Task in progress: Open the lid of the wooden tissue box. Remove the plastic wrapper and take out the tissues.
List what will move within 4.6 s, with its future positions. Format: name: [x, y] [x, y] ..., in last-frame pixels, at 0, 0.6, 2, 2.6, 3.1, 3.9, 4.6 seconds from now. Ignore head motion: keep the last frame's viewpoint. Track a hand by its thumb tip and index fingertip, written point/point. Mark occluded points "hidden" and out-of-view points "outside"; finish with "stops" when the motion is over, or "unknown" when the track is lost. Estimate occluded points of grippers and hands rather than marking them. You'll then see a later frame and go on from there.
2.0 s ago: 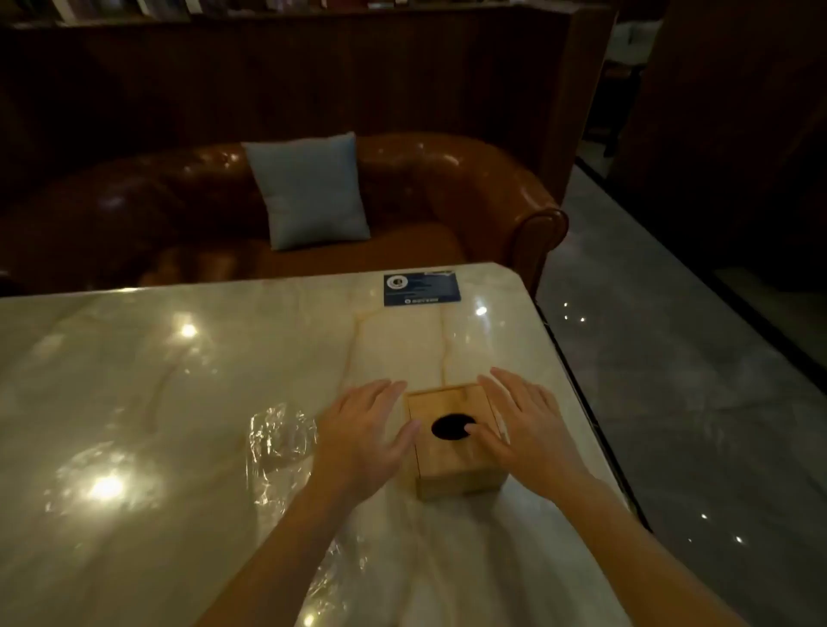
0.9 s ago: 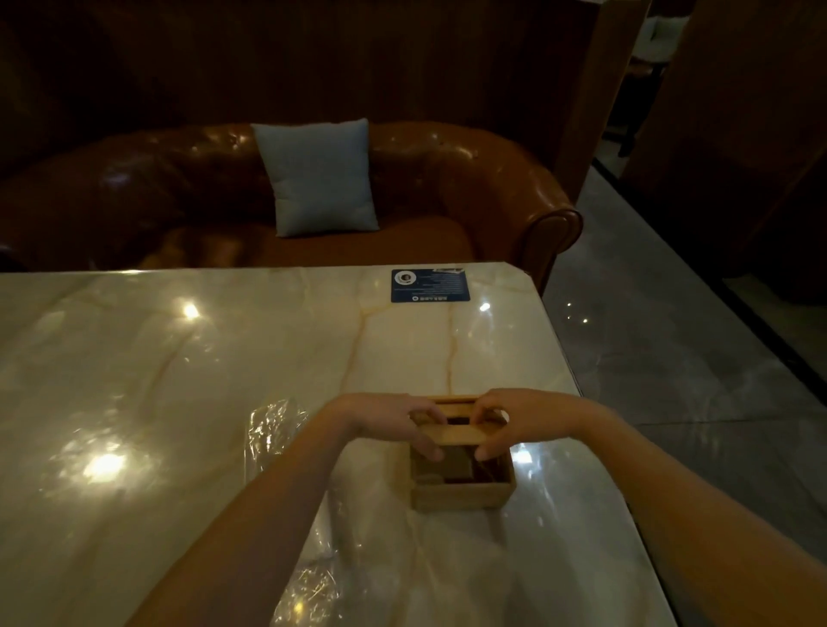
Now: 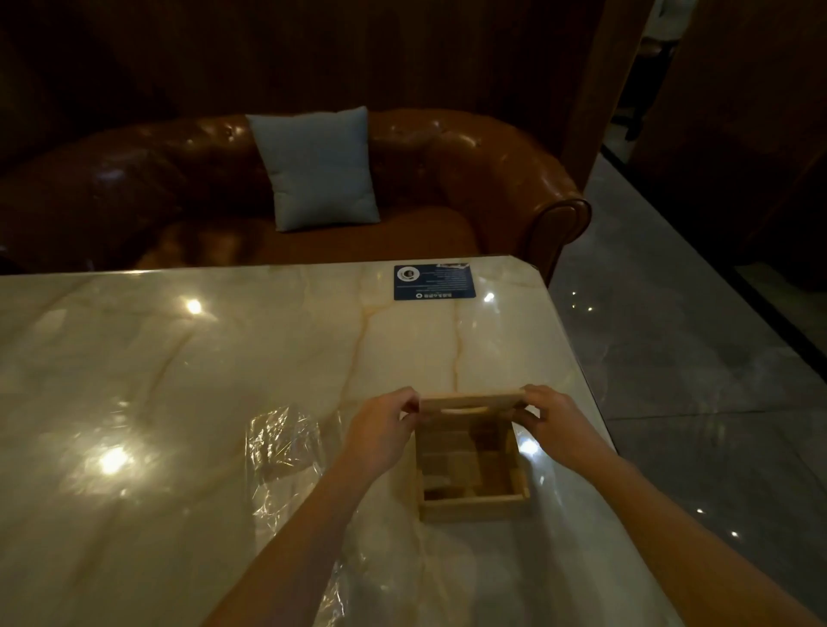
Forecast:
wooden tissue box with lid: [470, 456] [469, 453] [447, 458] stops
stack of white tissues: [284, 507] [284, 507] [269, 516] [179, 568] [163, 569] [99, 571] [104, 591]
clear plastic wrapper: [289, 494] [289, 494] [298, 493] [262, 548] [251, 543] [233, 543] [241, 534]
left hand: [422, 411]/[425, 408] [426, 404]/[422, 405] [339, 521]/[313, 470] [174, 563]/[199, 513] [246, 533]/[200, 502] [107, 593]/[102, 518] [148, 585]/[140, 539]
right hand: [506, 409]/[501, 405] [500, 397]/[500, 406] [350, 528]/[333, 483] [345, 528]/[334, 484] [301, 581]/[295, 529] [286, 574]/[273, 518] [270, 560]/[284, 499]

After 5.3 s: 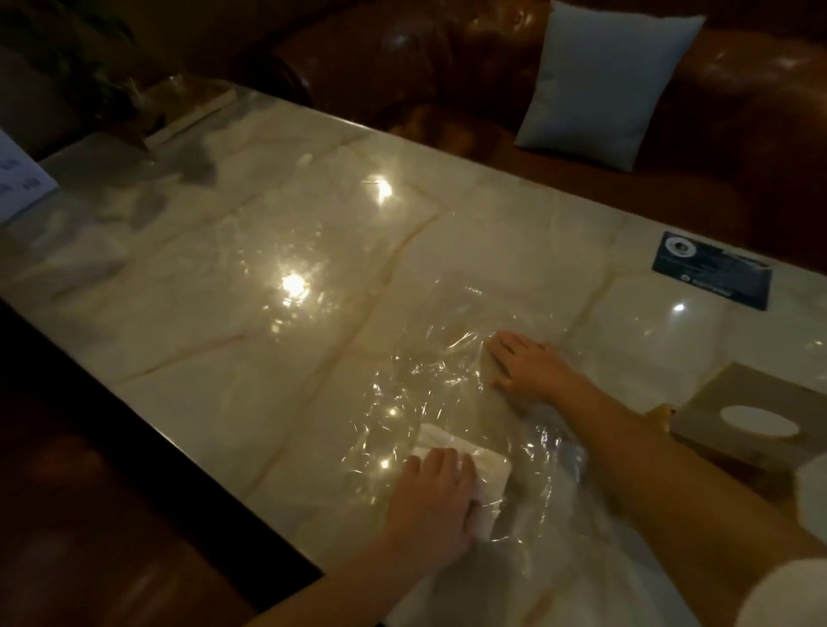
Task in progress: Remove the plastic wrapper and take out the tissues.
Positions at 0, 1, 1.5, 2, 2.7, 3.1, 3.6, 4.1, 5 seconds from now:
stack of white tissues: [463, 474] [473, 476] [469, 479] [472, 482] [489, 419] [502, 381] [485, 427] [485, 421] [504, 346]
clear plastic wrapper: [459, 414] [468, 410] [470, 412] [468, 425] [478, 389] [491, 361] [474, 425] [483, 414] [496, 356]
left hand: [471, 532]/[458, 483] [483, 513]/[467, 477] [414, 452]/[398, 422] [378, 460]/[369, 473] [382, 385]/[383, 400] [388, 332]/[395, 349] [375, 476]/[374, 470] [394, 418]/[396, 428] [394, 310]/[401, 320]
right hand: [487, 376]/[489, 335] [521, 490]/[555, 471] [538, 501]/[550, 507] [553, 517]/[551, 531] [577, 435]/[576, 455] [602, 392]/[599, 408] [555, 520]/[559, 537] [555, 469]/[556, 476] [597, 360]/[590, 375]

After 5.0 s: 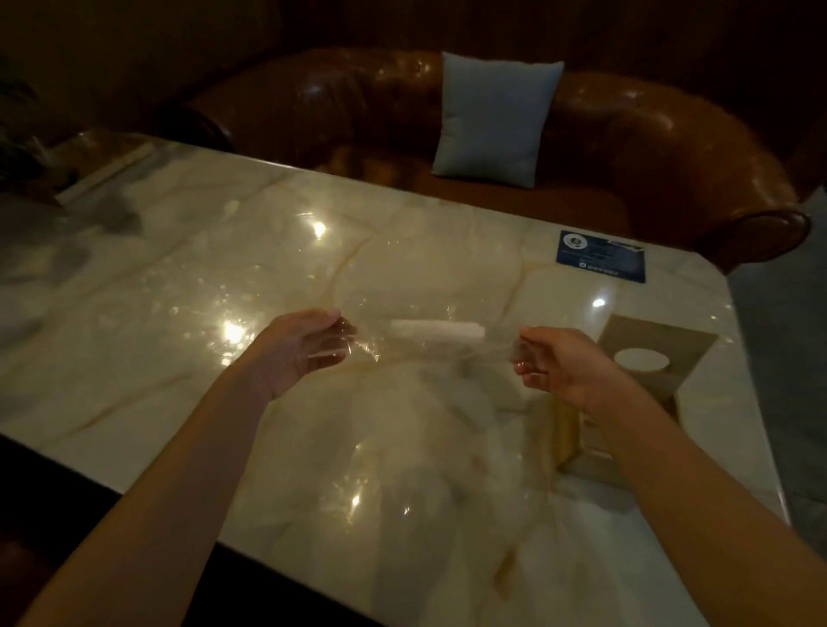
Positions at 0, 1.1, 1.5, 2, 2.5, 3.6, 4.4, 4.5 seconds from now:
stack of white tissues: [438, 331] [434, 372] [437, 339] [429, 373] [433, 394] [436, 422] stops
clear plastic wrapper: [433, 341] [422, 389] [424, 349] [413, 427] [421, 451] [397, 443] [396, 426] [396, 424]
left hand: [338, 315]/[345, 322] [348, 372]/[352, 381] [341, 324]/[353, 332] [333, 412]/[334, 415] [328, 417]/[318, 400] [363, 459]/[396, 391] stops
right hand: [515, 331]/[511, 343] [500, 385]/[499, 391] [507, 336]/[505, 344] [490, 437]/[496, 448] [480, 501]/[482, 519] [414, 583]/[425, 550] [492, 396]/[522, 383] [488, 393]/[528, 371]

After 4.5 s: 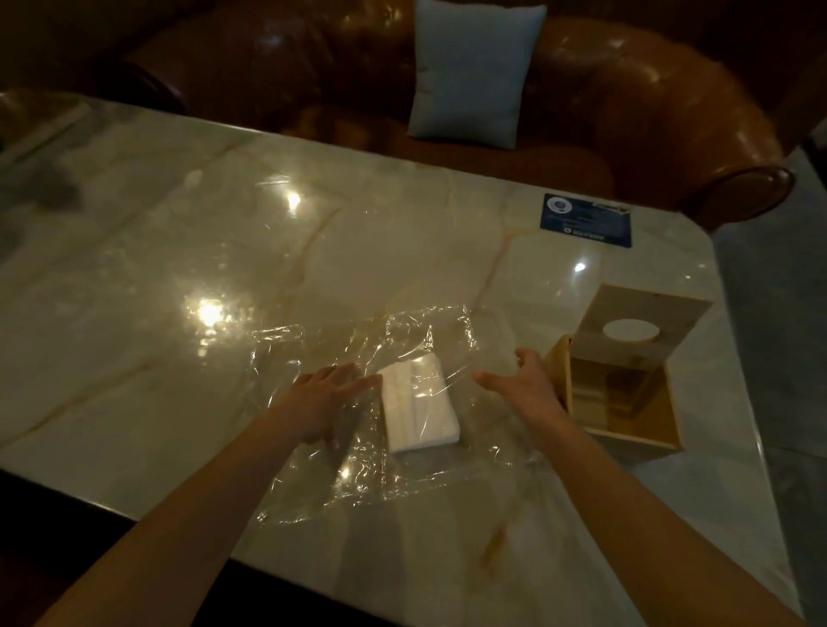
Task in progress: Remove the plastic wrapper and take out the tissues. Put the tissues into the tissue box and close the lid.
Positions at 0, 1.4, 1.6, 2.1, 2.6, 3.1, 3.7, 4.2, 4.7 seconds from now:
stack of white tissues: [419, 403] [420, 407] [424, 406] [493, 346] [490, 363] [521, 407] [548, 363] [619, 391] [612, 394]
clear plastic wrapper: [375, 411] [357, 395] [356, 393] [331, 381] [303, 389] stops
left hand: [338, 445]/[376, 370] [383, 407]/[374, 386] [384, 413]/[374, 393] [339, 391]/[322, 371] [398, 326]/[397, 331] [512, 375]/[499, 373] [530, 356]/[533, 348] [594, 366]/[593, 381] [588, 373]/[579, 396]
right hand: [472, 371]/[513, 346] [419, 403]/[421, 396] [423, 398]/[429, 392] [497, 331]/[503, 326] [490, 349]/[485, 335] [511, 386]/[498, 373] [600, 362]/[588, 357] [671, 382]/[668, 384] [652, 379]/[659, 383]

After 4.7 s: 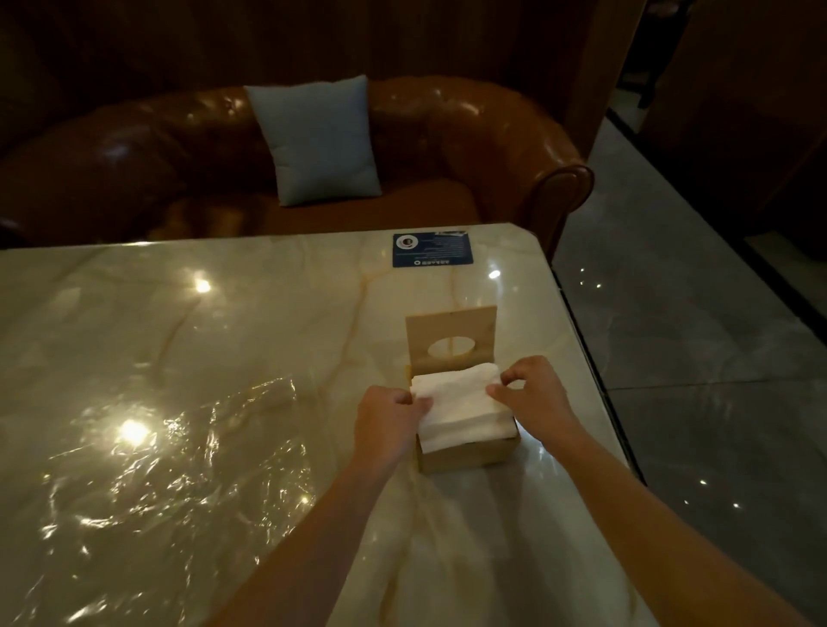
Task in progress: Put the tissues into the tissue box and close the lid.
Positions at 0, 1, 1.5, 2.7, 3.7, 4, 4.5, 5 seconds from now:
left hand: [429, 396]/[423, 420] [426, 406]/[422, 376] [442, 431]/[454, 427] [436, 424]/[429, 436] [419, 372]/[421, 351] [421, 367]/[425, 353] [414, 380]/[423, 374] [446, 393]/[438, 365]
right hand: [486, 382]/[496, 383] [483, 404]/[484, 402] [467, 421]/[472, 425] [476, 423]/[486, 434] [495, 371]/[494, 354] [499, 370]/[497, 364] [508, 385]/[498, 381] [476, 393]/[483, 362]

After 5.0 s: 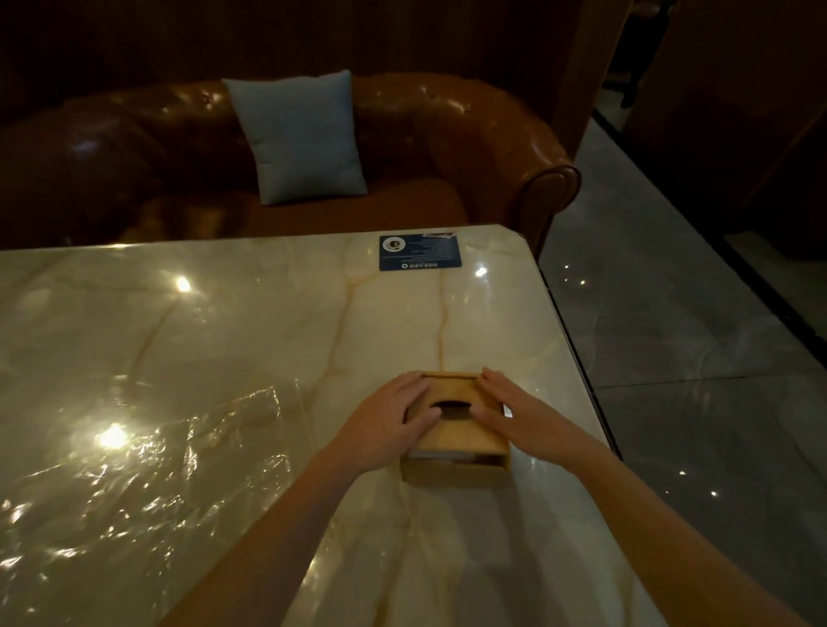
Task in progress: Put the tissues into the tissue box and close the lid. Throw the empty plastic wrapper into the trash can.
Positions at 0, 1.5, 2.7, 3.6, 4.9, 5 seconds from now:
clear plastic wrapper: [152, 507] [152, 507] [239, 531] [271, 534] [270, 522] [267, 511]
left hand: [437, 406]/[428, 375] [315, 424]/[304, 394] [192, 613]/[183, 559] [162, 497]/[139, 495] [112, 485]/[128, 467] [102, 493]/[110, 491]
right hand: [468, 405]/[474, 372] [381, 403]/[390, 367] [251, 466]/[256, 431] [295, 492]/[345, 460] [337, 444]/[322, 448] [343, 447]/[324, 450]

